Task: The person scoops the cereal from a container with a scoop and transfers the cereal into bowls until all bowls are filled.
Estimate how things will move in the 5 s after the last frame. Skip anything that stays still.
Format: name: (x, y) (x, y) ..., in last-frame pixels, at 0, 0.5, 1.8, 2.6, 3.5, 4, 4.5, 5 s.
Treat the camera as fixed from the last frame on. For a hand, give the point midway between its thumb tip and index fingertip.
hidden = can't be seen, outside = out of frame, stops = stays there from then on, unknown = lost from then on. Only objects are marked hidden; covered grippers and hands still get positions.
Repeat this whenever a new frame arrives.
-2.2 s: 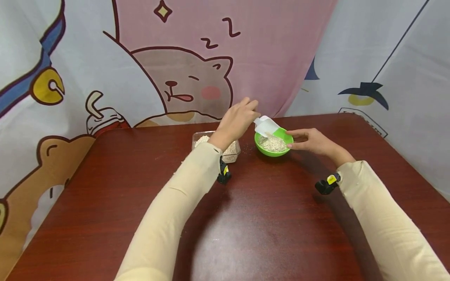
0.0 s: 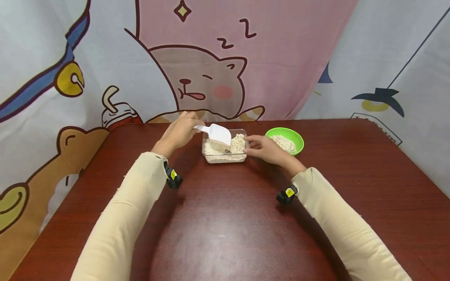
white plastic scoop: (218, 133) (216, 134) (228, 138) (226, 144) (227, 143) (223, 139) (222, 135) (227, 130)
left hand: (207, 129) (207, 129) (222, 133) (219, 142) (218, 141) (214, 138) (212, 135) (217, 132)
right hand: (249, 145) (249, 145) (248, 145) (249, 145) (249, 145) (249, 144) (249, 144) (263, 138)

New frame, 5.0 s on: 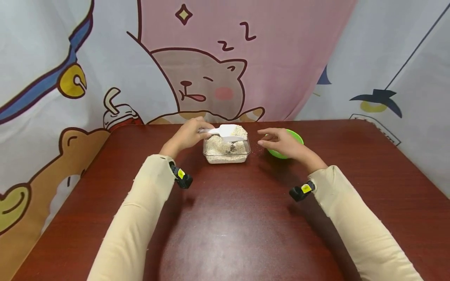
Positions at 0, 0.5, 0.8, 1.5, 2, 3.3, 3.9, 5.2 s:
white plastic scoop: (228, 131) (241, 128) (247, 128) (257, 130) (259, 131) (265, 126) (278, 128) (275, 126)
left hand: (218, 133) (229, 128) (237, 128) (248, 129) (250, 128) (258, 121) (270, 120) (267, 115)
right hand: (264, 138) (293, 134) (302, 134) (304, 141) stops

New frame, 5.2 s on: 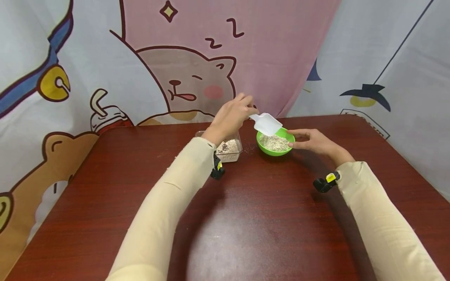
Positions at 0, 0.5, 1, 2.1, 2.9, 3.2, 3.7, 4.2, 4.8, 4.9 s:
white plastic scoop: (266, 123) (253, 120) (236, 120) (202, 133) (206, 141) (209, 144) (215, 146) (220, 147) (218, 143) (217, 142)
left hand: (257, 113) (241, 113) (224, 116) (192, 126) (199, 132) (203, 136) (207, 143) (211, 147) (207, 143) (206, 142)
right hand: (294, 139) (295, 133) (273, 134) (240, 144) stops

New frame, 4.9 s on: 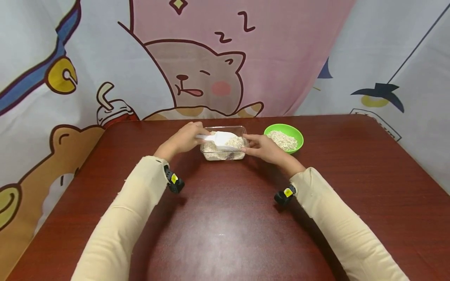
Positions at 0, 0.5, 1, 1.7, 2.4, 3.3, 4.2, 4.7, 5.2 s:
white plastic scoop: (224, 140) (218, 135) (225, 127) (246, 124) (265, 125) (274, 129) (271, 126) (268, 124) (272, 127)
left hand: (213, 140) (209, 136) (214, 129) (234, 125) (254, 126) (264, 127) (261, 124) (261, 117) (265, 118)
right hand: (247, 143) (247, 143) (256, 137) (291, 128) (302, 136) stops

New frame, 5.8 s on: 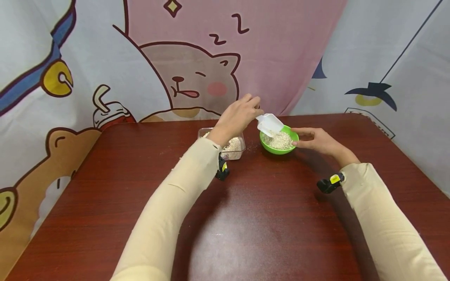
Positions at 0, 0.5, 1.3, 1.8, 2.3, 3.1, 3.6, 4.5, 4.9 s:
white plastic scoop: (269, 124) (262, 123) (239, 122) (217, 127) (214, 135) (225, 135) (224, 141) stops
left hand: (263, 114) (252, 114) (226, 119) (206, 125) (206, 131) (217, 128) (219, 135) (212, 148) (214, 144)
right hand: (298, 137) (298, 136) (278, 133) (249, 139) (243, 143) stops

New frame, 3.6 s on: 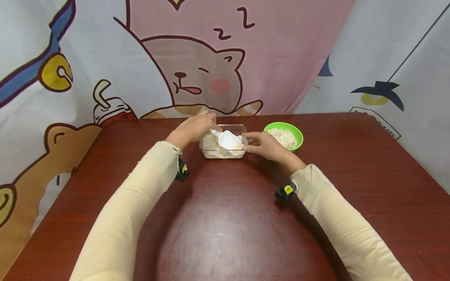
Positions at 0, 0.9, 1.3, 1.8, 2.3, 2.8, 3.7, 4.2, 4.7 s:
white plastic scoop: (227, 140) (226, 144) (225, 142) (225, 138) (221, 134) (226, 128) (255, 123) (265, 125) (271, 126)
left hand: (222, 133) (214, 146) (217, 142) (215, 139) (212, 136) (216, 130) (244, 124) (255, 125) (262, 124)
right hand: (247, 142) (247, 141) (248, 142) (248, 142) (248, 142) (258, 136) (301, 133) (304, 137) (304, 137)

